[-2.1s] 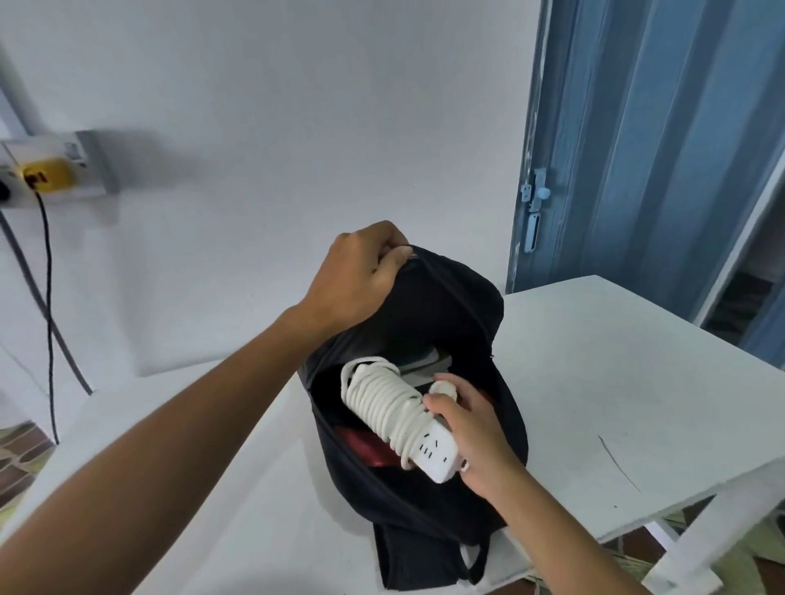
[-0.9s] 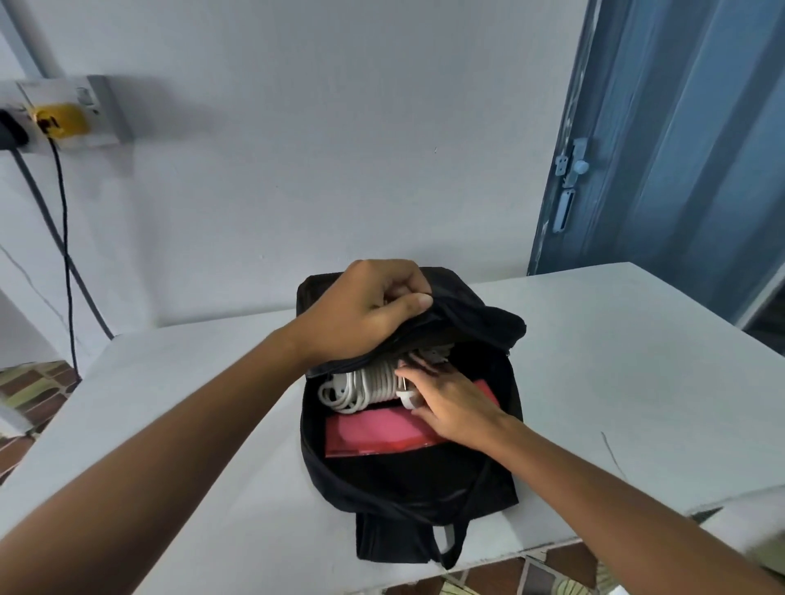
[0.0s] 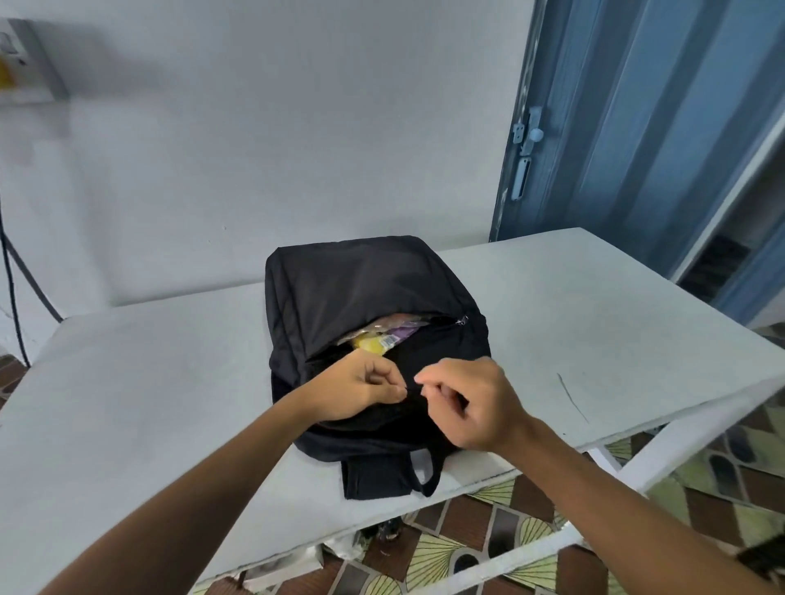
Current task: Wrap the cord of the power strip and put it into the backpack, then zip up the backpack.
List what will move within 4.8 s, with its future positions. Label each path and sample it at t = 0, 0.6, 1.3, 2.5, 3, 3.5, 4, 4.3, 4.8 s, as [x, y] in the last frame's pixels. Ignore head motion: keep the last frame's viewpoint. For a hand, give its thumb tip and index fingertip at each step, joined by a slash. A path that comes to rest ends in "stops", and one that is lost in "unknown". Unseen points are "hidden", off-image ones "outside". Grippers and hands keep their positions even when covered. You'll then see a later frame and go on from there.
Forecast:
left hand: [405, 394]/[406, 400] [410, 365]/[413, 338] [442, 325]/[432, 290] [297, 353]/[280, 362] [443, 310]/[442, 295] [464, 314]/[482, 305] [468, 325]/[482, 313] [451, 360]/[456, 368] [373, 434]/[372, 445]
right hand: [427, 379]/[419, 384] [466, 326]/[455, 324] [463, 305]/[472, 315] [461, 337]/[447, 335] [477, 336]/[467, 310] [501, 329]/[502, 336] [487, 427]/[503, 437] [418, 451]/[439, 465] [374, 421]/[398, 441]

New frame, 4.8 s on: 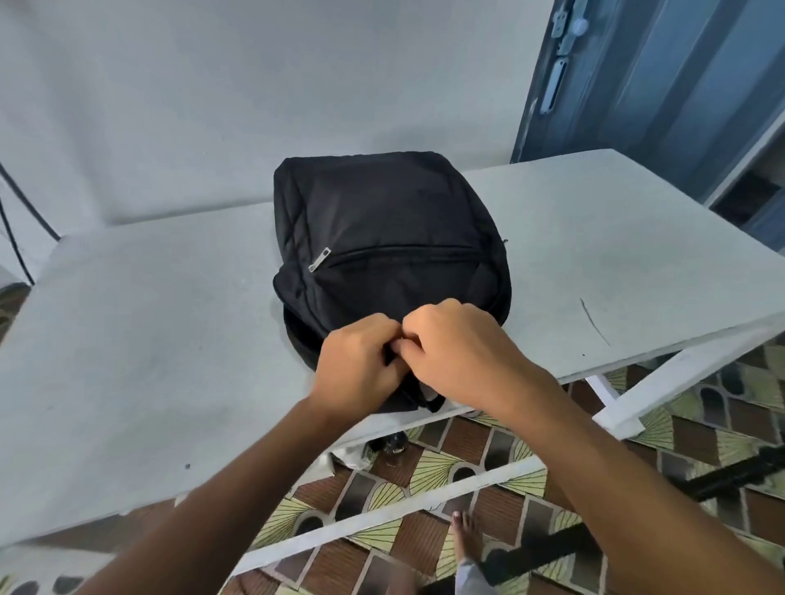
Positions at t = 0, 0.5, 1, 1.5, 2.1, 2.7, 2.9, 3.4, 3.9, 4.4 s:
black backpack: [390, 270] [390, 268] [388, 270] [392, 273] [390, 258] [362, 138] [384, 155] [358, 119] [343, 108] [330, 122]
left hand: [394, 345]/[393, 356] [385, 354]/[363, 368] [269, 290]/[259, 296] [269, 258]/[268, 252] [393, 338]/[383, 331] outside [380, 28]/outside [317, 88]/[259, 52] [259, 91]/[241, 73] [281, 154]/[247, 148]
right hand: [397, 331]/[422, 350] [433, 346]/[431, 346] [452, 352]/[434, 355] [447, 358]/[426, 362] [454, 335]/[437, 321] outside outside outside [436, 41]/outside [405, 137]/[393, 123]

